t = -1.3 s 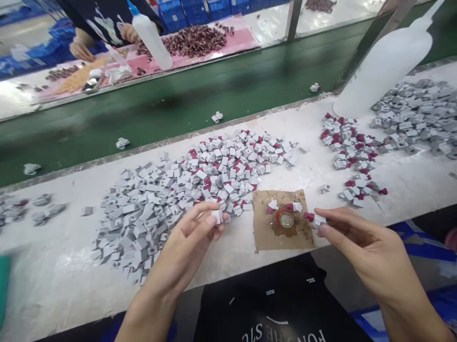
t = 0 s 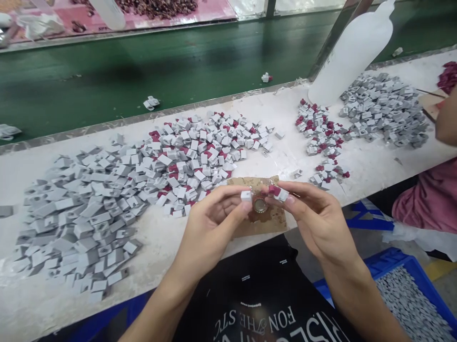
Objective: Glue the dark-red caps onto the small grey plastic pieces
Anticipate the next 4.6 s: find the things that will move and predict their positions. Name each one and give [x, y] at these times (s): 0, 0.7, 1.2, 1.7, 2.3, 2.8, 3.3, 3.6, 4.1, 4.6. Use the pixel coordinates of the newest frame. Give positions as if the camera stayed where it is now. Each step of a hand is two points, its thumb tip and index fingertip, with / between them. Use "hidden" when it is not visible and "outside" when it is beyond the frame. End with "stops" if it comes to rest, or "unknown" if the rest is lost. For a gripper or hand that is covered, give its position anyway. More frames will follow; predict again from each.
grey piece with dark-red cap: [278, 193] [272, 182] [241, 139] [234, 131] [175, 65] [207, 83] [119, 96] stops
small grey plastic block: [246, 196] [258, 187] [237, 156] [232, 150] hidden hidden hidden hidden hidden hidden
grey piece with dark-red cap: [266, 78] [266, 78] [266, 78] [266, 78] [266, 78] [251, 56] [264, 102] [274, 137] [291, 193] [285, 193]
left hand: [254, 201]/[253, 193] [268, 192]/[270, 184] [249, 163]/[243, 153] [249, 163]/[244, 146] [189, 93]/[183, 87] [217, 86]/[210, 89] [110, 162]/[123, 160] [126, 188]/[133, 184] [126, 189]/[131, 188] [134, 169]/[133, 179]
right hand: [281, 196]/[276, 186] [269, 192]/[267, 184] [249, 163]/[247, 151] [246, 151]/[240, 140] [221, 88]/[211, 79] [256, 75]/[257, 72] [264, 122]/[271, 117] [282, 142]/[282, 141] [290, 197]/[291, 190] [291, 197]/[289, 194]

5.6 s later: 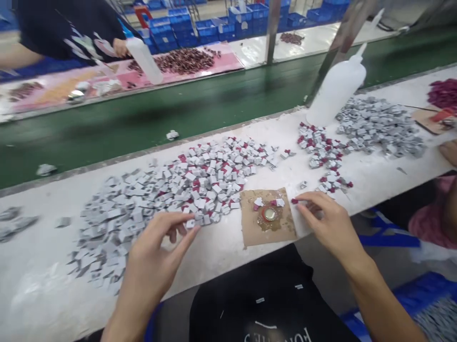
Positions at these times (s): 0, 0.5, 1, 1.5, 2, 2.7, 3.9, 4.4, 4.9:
grey piece with dark-red cap: [298, 201] [300, 207] [300, 210] [276, 213] [279, 218] [285, 214] [220, 123] [188, 138] [188, 138]
small grey plastic block: [191, 223] [216, 240] [233, 229] [252, 217] [259, 209] [275, 208] hidden hidden hidden
grey piece with dark-red cap: hidden [294, 118] [294, 118] [294, 118] [294, 118] [294, 118] hidden hidden [297, 213]
left hand: [198, 223]/[194, 217] [217, 247]/[216, 236] unknown
right hand: [301, 204]/[296, 203] [303, 209]/[299, 204] [307, 215]/[301, 214] [285, 218]/[272, 214] [285, 217]/[276, 215] [287, 214]/[287, 207] [243, 119]/[238, 118] unknown

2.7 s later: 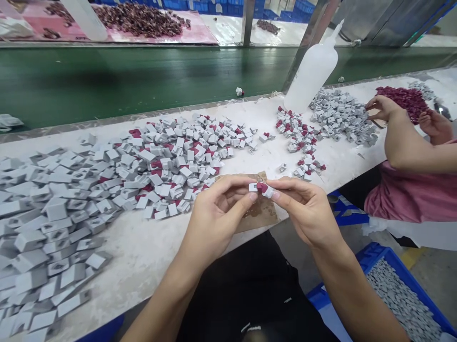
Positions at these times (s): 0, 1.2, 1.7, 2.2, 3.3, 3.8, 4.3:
grey piece with dark-red cap: [265, 189] [187, 95] [130, 91] stops
grey piece with dark-red cap: [239, 92] hidden hidden [272, 192] [257, 199] [253, 200] [265, 190]
small grey plastic block: hidden hidden hidden [118, 194] [192, 232] [189, 236] [243, 195]
left hand: [262, 191]/[261, 186] [191, 94]/[183, 90] [87, 168]/[77, 174] [115, 197]/[115, 196] [187, 242]/[194, 239] [191, 240]/[196, 232] [250, 200]/[246, 192]
right hand: [267, 192]/[267, 185] [216, 96]/[210, 94] unknown

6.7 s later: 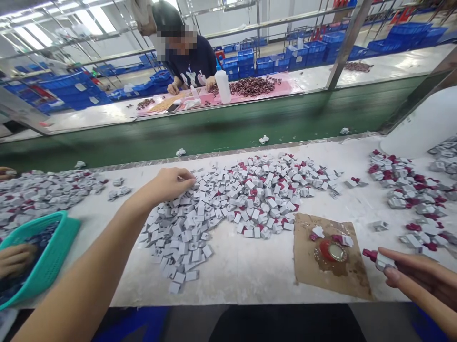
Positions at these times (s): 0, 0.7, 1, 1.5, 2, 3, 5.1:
grey piece with dark-red cap: hidden [381, 255] [363, 255] [357, 252] [357, 255] [360, 243] [262, 150]
small grey plastic block: hidden [201, 176] [258, 239] [278, 264] [310, 262] [338, 234] hidden
grey piece with dark-red cap: [344, 131] [344, 131] [344, 131] [344, 131] [344, 131] [344, 131] [385, 268]
left hand: [208, 180]/[197, 182] [211, 171]/[196, 175] [265, 251]/[263, 248] [277, 270]/[280, 256] [311, 267]/[313, 261] [345, 241]/[354, 239] [227, 200]/[222, 195]

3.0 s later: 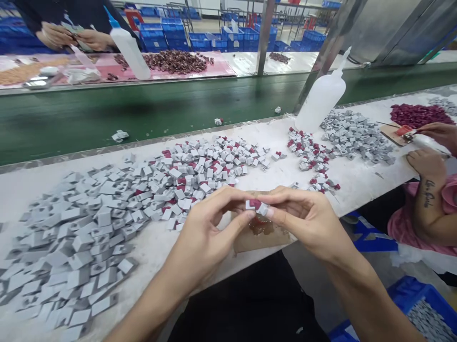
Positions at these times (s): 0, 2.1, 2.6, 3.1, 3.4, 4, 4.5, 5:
grey piece with dark-red cap: [259, 206] [169, 132] stops
grey piece with dark-red cap: [218, 122] [290, 219] [276, 216] [269, 212] [275, 214] [279, 208] [273, 209] [269, 212]
small grey plastic block: hidden [120, 202] [204, 248] [208, 246] [239, 224] [260, 206] [260, 207] [259, 212]
left hand: [255, 209]/[261, 204] [128, 201]/[129, 197] [201, 251]/[207, 247] [211, 252]/[215, 244] [244, 226]/[244, 222] [267, 209]/[260, 205] [273, 214]/[255, 211] [274, 219]/[257, 208]
right hand: [261, 212]/[257, 203] [299, 223]/[297, 212] [282, 221]/[277, 214] [278, 219]/[267, 214] [278, 218]/[276, 210] [282, 210]/[281, 202] [275, 215]/[273, 205] [271, 215]/[270, 206]

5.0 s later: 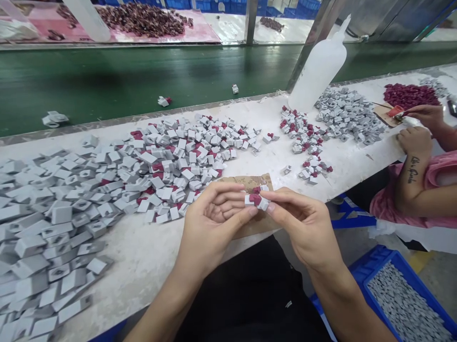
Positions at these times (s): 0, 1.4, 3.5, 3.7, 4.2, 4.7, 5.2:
grey piece with dark-red cap: [259, 200] [130, 87] [83, 114] [83, 114] [83, 114] [83, 114] hidden
grey piece with dark-red cap: [164, 101] hidden [290, 191] [279, 198] [258, 204] [273, 199] [265, 201]
small grey plastic block: hidden hidden [184, 241] [195, 236] [233, 215] [248, 199] [255, 199]
left hand: [265, 207]/[245, 195] [158, 106]/[144, 98] [190, 250]/[191, 237] [204, 240]/[198, 226] [237, 222]/[238, 212] [258, 203]/[256, 195] [263, 203]/[265, 196]
right hand: [262, 202]/[260, 193] [200, 98]/[198, 97] [288, 197]/[286, 192] [283, 202]/[277, 196] [267, 208]/[251, 205] [273, 202]/[269, 194] [268, 202]/[265, 195]

